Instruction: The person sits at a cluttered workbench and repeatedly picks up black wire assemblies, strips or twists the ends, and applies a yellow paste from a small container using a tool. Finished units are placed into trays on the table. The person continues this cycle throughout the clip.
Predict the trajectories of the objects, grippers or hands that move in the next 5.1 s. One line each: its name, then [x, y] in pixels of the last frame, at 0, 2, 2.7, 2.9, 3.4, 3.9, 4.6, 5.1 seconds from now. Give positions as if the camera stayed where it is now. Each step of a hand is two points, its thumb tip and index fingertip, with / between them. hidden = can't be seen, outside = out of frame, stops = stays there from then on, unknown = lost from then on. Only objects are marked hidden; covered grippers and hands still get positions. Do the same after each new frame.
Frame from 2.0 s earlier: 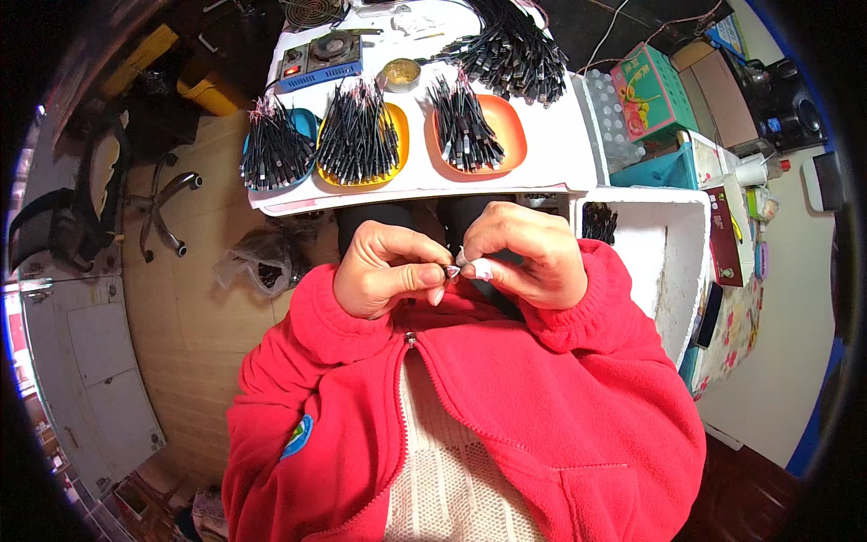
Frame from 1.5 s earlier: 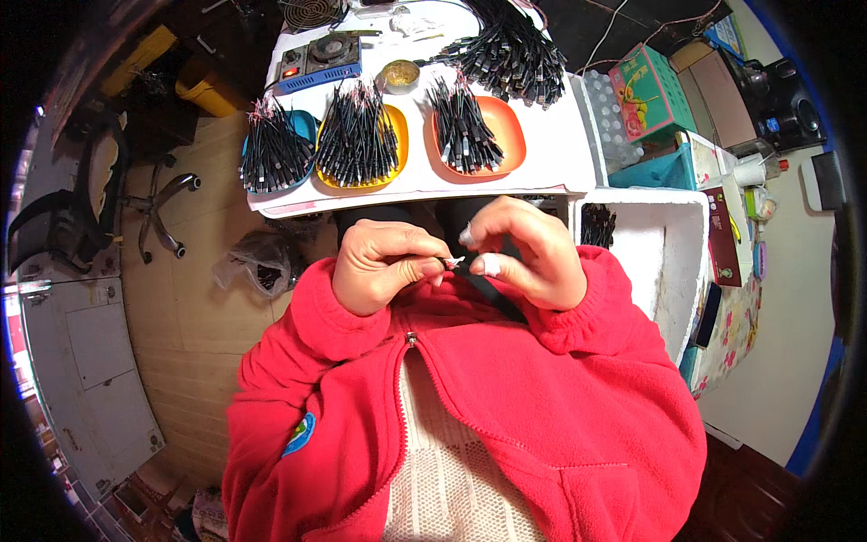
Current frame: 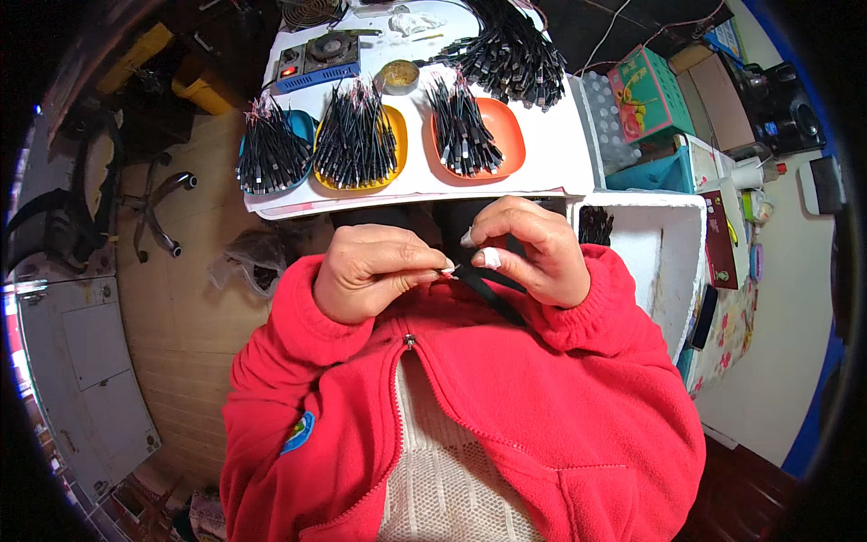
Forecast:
black multi-lead cable assembly: [446, 270] [410, 69] [312, 57] [317, 55] [322, 50] [321, 43] [494, 136] [662, 246]
left hand: [432, 273]/[444, 263] [390, 85]/[388, 84] [305, 61]/[305, 53] [310, 56]/[311, 51] [311, 54]/[313, 51] [314, 46]/[316, 40] [509, 159]/[496, 99] [370, 206]/[377, 188]
right hand: [479, 261]/[477, 242] [467, 238]/[463, 235] [465, 229]/[463, 230] [466, 230]/[464, 231] [467, 233]/[464, 233] [467, 230]/[464, 233] [493, 216]/[475, 202] [651, 270]/[642, 284]

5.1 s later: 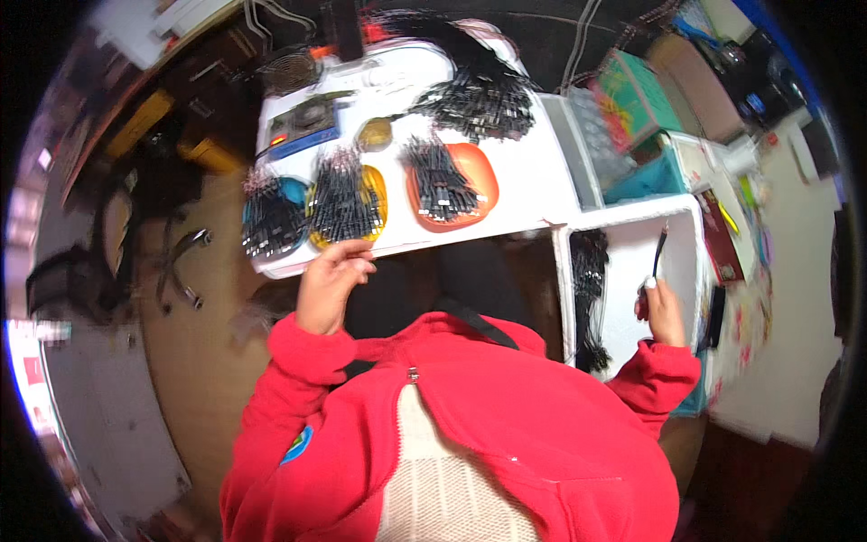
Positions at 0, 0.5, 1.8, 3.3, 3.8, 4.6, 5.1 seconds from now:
black multi-lead cable assembly: [658, 257] [594, 263] hidden hidden hidden hidden hidden
short black wire with silver plug: hidden [268, 192] [260, 195] [398, 241] stops
short black wire with small plug: hidden hidden [332, 162] [407, 233] stops
left hand: [363, 261]/[368, 244] [287, 198]/[282, 200] [262, 189]/[262, 189] [392, 237]/[403, 237] [395, 244]/[412, 249] [398, 244]/[408, 243] [398, 246]/[406, 240]
right hand: [650, 284]/[643, 299] [590, 252]/[599, 264] [323, 143]/[342, 143] [418, 230]/[415, 218] [421, 225]/[411, 217] [421, 233]/[420, 229] [426, 227]/[420, 222]

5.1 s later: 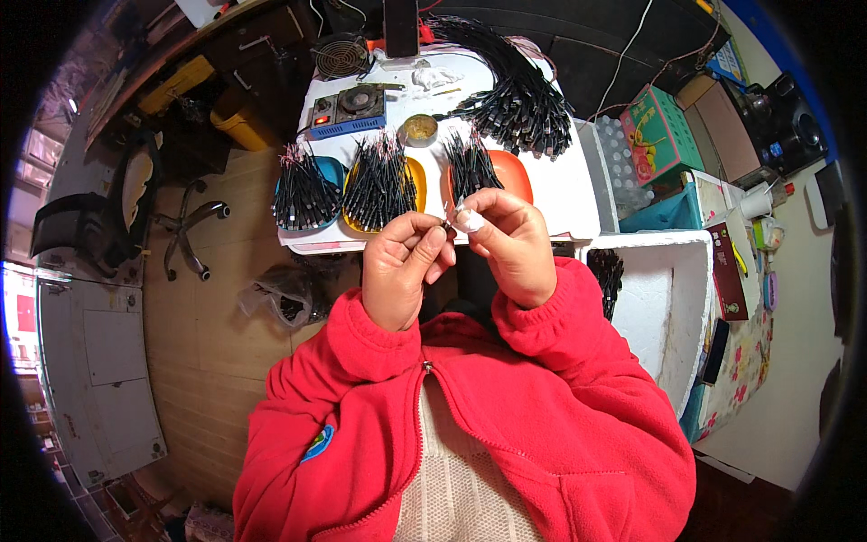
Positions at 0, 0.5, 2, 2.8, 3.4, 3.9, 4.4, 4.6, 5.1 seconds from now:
short black wire with silver plug: [443, 229] [447, 237] [430, 218] [458, 224] [473, 225] [475, 233] [474, 230] [482, 237] [459, 219]
short black wire with small plug: [448, 228] [450, 237] [433, 217] [461, 221] [476, 223] [478, 232] [475, 229] [483, 236] [462, 219]
short black wire with wide plug: hidden hidden [490, 164] [471, 224] [480, 225] [481, 232] [478, 229] [485, 236] [463, 219]
left hand: [438, 232]/[445, 228] [438, 237]/[451, 243] [427, 220]/[435, 213] [457, 213]/[466, 205] [469, 231]/[473, 221] [469, 236]/[479, 230] [465, 234]/[478, 234] [475, 244]/[486, 249] [456, 225]/[466, 224]
right hand: [467, 217]/[461, 212] [464, 220]/[451, 214] [496, 162]/[500, 159] [469, 233]/[484, 226] [489, 227]/[491, 217] [494, 231]/[493, 221] [492, 224]/[488, 224] [495, 227]/[479, 217] [518, 83]/[525, 88]

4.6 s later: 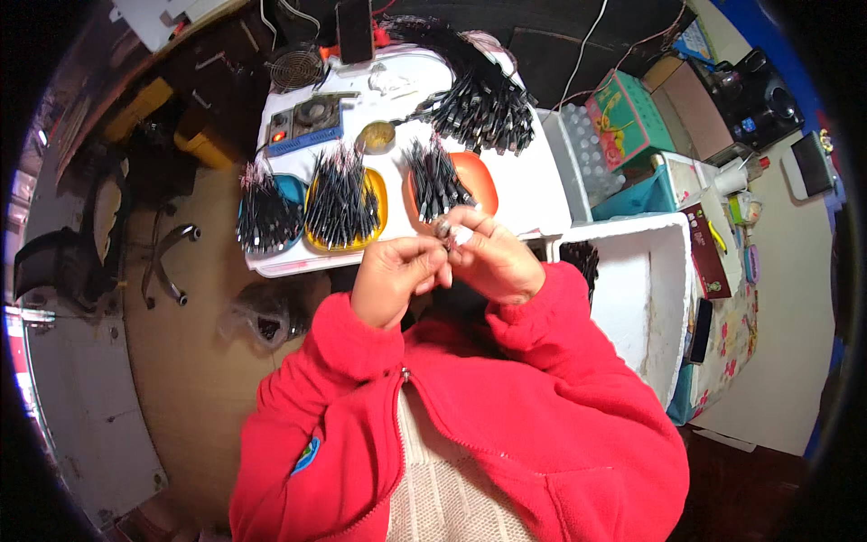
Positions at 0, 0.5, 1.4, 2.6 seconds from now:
short black wire with silver plug: [446, 247] [422, 228] [402, 233] [387, 229]
short black wire with small plug: [447, 245] [425, 228] [403, 233] [388, 229]
short black wire with wide plug: [448, 245] [426, 228] [405, 233] [390, 229]
left hand: [439, 254]/[451, 257] [420, 234]/[430, 232] [401, 237]/[412, 240] [385, 230]/[398, 234]
right hand: [458, 235]/[441, 226] [477, 79]/[484, 84] [444, 106]/[432, 100] [439, 70]/[441, 64]

